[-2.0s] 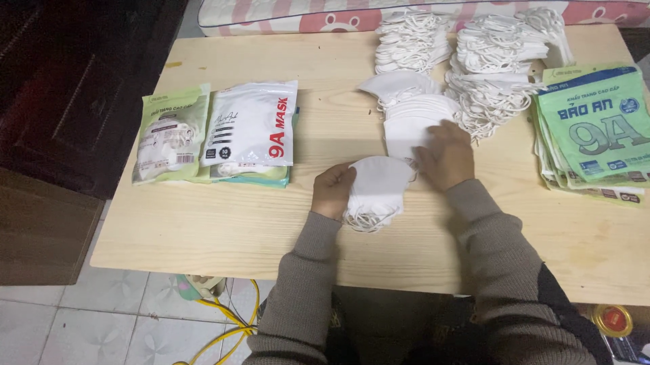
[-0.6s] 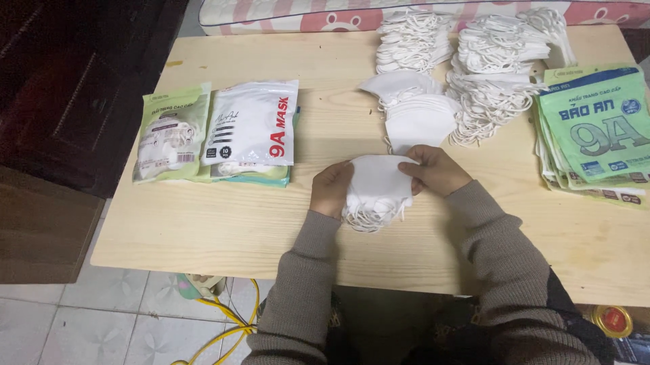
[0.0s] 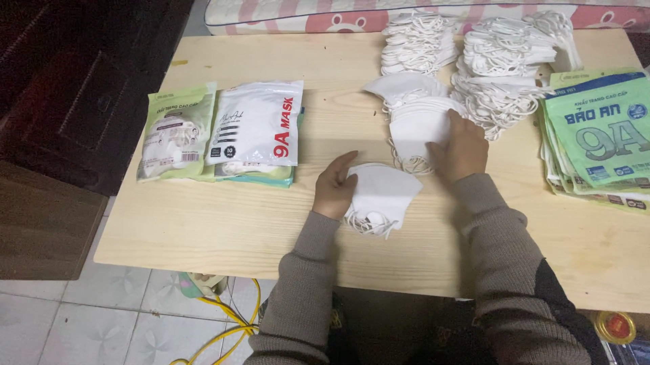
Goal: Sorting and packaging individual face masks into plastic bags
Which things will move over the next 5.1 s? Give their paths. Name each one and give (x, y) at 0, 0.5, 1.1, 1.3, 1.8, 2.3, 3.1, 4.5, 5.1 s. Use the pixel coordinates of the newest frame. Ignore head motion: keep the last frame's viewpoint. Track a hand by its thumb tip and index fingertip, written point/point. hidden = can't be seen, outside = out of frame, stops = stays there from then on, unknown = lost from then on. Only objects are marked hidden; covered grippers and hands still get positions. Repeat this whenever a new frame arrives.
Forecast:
white face mask: (419, 132) (418, 135) (420, 138) (425, 119) (384, 180) (378, 183) (378, 183) (378, 183) hidden
white face mask: hidden hidden hidden hidden (421, 129) (421, 129) (420, 135) (424, 129) (380, 174)
left hand: (352, 177)/(352, 155) (353, 179)/(366, 172) (353, 178)/(366, 173) (355, 178)/(366, 172) (362, 165)/(365, 168) (356, 172)/(355, 174) (354, 170)/(355, 171) (351, 168)/(358, 164) (349, 167)/(356, 163)
right hand: (434, 145)/(452, 112) (434, 148)/(450, 122) (455, 132)/(455, 128) (453, 121)/(460, 116) (410, 168)/(411, 161) (433, 151)/(446, 120) (434, 146)/(447, 126) (442, 139)/(439, 139) (406, 173)/(403, 170)

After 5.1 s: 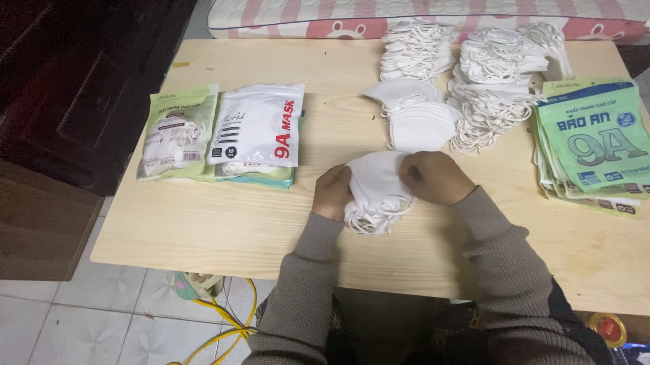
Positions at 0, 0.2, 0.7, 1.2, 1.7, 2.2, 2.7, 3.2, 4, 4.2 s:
white face mask: (421, 134) (421, 134) (421, 134) (419, 141) (426, 121) (376, 183) (379, 189) (379, 189) hidden hidden
white face mask: hidden hidden hidden hidden hidden (419, 130) (419, 130) (418, 135) (370, 186) (375, 193)
left hand: (348, 170)/(356, 166) (347, 172)/(355, 169) (352, 171)/(356, 166) (350, 175)/(346, 162) (348, 179)/(340, 162) (350, 176)/(343, 159) (349, 176)/(343, 158) (353, 178)/(363, 169) (352, 165)/(358, 175) (350, 175)/(355, 181)
right hand: (405, 177)/(402, 174) (401, 178)/(398, 173) (413, 164)/(412, 155) (429, 156)/(426, 150) (447, 135)/(444, 131) (396, 191)/(398, 185) (411, 158)/(410, 151) (425, 155)/(423, 150) (389, 194)/(385, 190) (390, 181)/(385, 178)

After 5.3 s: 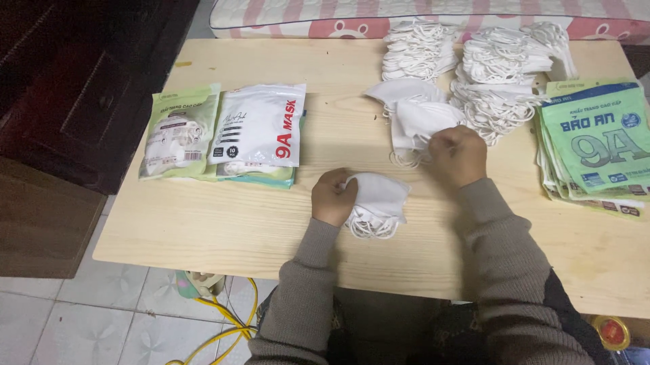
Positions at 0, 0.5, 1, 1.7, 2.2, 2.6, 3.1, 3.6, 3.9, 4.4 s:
white face mask: (425, 122) (358, 179) (370, 197) (399, 202) (383, 184) (347, 166) (353, 169) (358, 173) (360, 175) (370, 180)
white face mask: hidden (420, 128) (420, 128) (420, 128) (420, 128) (420, 128) (410, 138) stops
left hand: (355, 181)/(352, 178) (344, 169)/(351, 165) (358, 170)/(366, 170) (364, 179)/(375, 172) (357, 172)/(362, 168) (313, 162)/(317, 157) (318, 159)/(323, 154) (324, 161)/(329, 156) (326, 162)/(331, 156) (344, 166)/(350, 158)
right hand: (436, 140)/(434, 136) (378, 195)/(379, 192) (364, 188)/(361, 164) (396, 176)/(393, 168) (400, 155)/(398, 149) (424, 139)/(433, 114) (420, 150)/(424, 131) (419, 151)/(423, 134) (423, 153)/(426, 148) (421, 145)/(424, 140)

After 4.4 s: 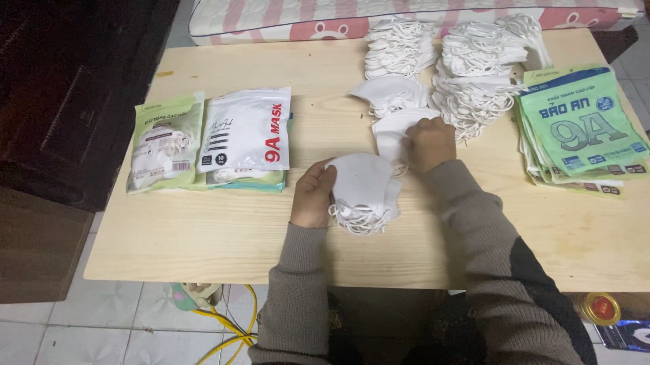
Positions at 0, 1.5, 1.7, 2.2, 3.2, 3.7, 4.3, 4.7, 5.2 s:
white face mask: (396, 135) (365, 170) (363, 169) (361, 169) hidden hidden hidden hidden hidden
white face mask: hidden (396, 132) (396, 132) (397, 134) (365, 170) (359, 176) (351, 170) (350, 170) (346, 168)
white face mask: hidden hidden hidden hidden (400, 124) (400, 124) (395, 133) (395, 134) (423, 109)
left hand: (332, 167)/(338, 158) (325, 163)/(329, 154) (322, 163)/(326, 154) (317, 163)/(320, 154) (324, 163)/(330, 154) (333, 166)/(335, 156) (321, 166)/(323, 155) stops
right hand: (407, 141)/(410, 136) (399, 147)/(405, 120) (399, 155)/(412, 117) (406, 144)/(421, 121) (394, 150)/(387, 153) (382, 158)/(374, 162) (405, 146)/(416, 121) (409, 140)/(414, 136) (444, 110)/(441, 107)

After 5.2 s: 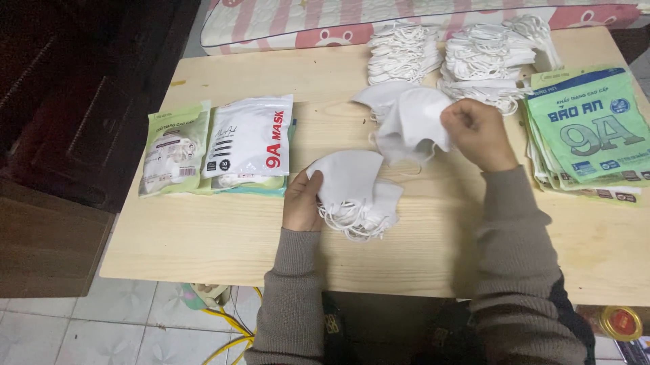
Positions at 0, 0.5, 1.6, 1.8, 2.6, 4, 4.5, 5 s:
white face mask: (422, 117) (356, 175) (340, 172) (341, 172) hidden hidden hidden hidden
white face mask: hidden (402, 130) (398, 140) (396, 140) (341, 174) (317, 159) (328, 162) (327, 163)
bundle of white face masks: (383, 97) (383, 97) (383, 97) (383, 97) (383, 97) (390, 85) (418, 142) (414, 156)
left hand: (319, 172)/(321, 162) (320, 172)/(324, 163) (310, 170)/(313, 162) (312, 170)/(314, 163) (318, 167)/(323, 161) (291, 163)/(292, 155) (301, 165)/(299, 157) (301, 166)/(299, 160)
right hand: (445, 117)/(442, 114) (383, 162)/(385, 161) (402, 158)/(401, 147) (403, 157)/(402, 157) (357, 179)/(364, 183) (398, 109)/(406, 84) (412, 140)/(432, 159) (414, 125)/(428, 116)

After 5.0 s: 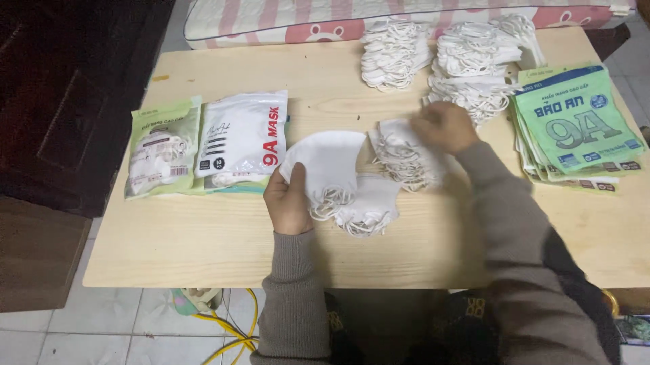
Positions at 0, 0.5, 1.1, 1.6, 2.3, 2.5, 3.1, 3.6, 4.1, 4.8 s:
white face mask: (326, 160) (323, 158) (321, 158) (324, 160) (335, 165) (346, 173) (361, 187) (373, 196) hidden hidden
white face mask: hidden hidden hidden hidden (417, 160) (416, 161) (418, 164) (427, 161) (378, 205) (379, 207)
bundle of white face masks: (408, 152) (413, 168) (425, 158) (429, 145) (456, 129) stops
left hand: (299, 164)/(297, 158) (294, 162)/(293, 158) (294, 165)/(291, 158) (297, 164)/(294, 159) (306, 164)/(303, 158) (321, 166)/(319, 160) (334, 180)/(335, 170) (348, 191)/(357, 181) (344, 189)/(350, 186) (343, 188)/(347, 189)
right hand: (409, 122)/(421, 113) (394, 156)/(403, 138) (421, 165)/(426, 134) (424, 164)/(433, 120) (428, 168)/(433, 146) (430, 171)/(436, 151) (435, 167)/(437, 146) (438, 164)/(445, 149) (381, 198)/(382, 177) (436, 169)/(445, 154)

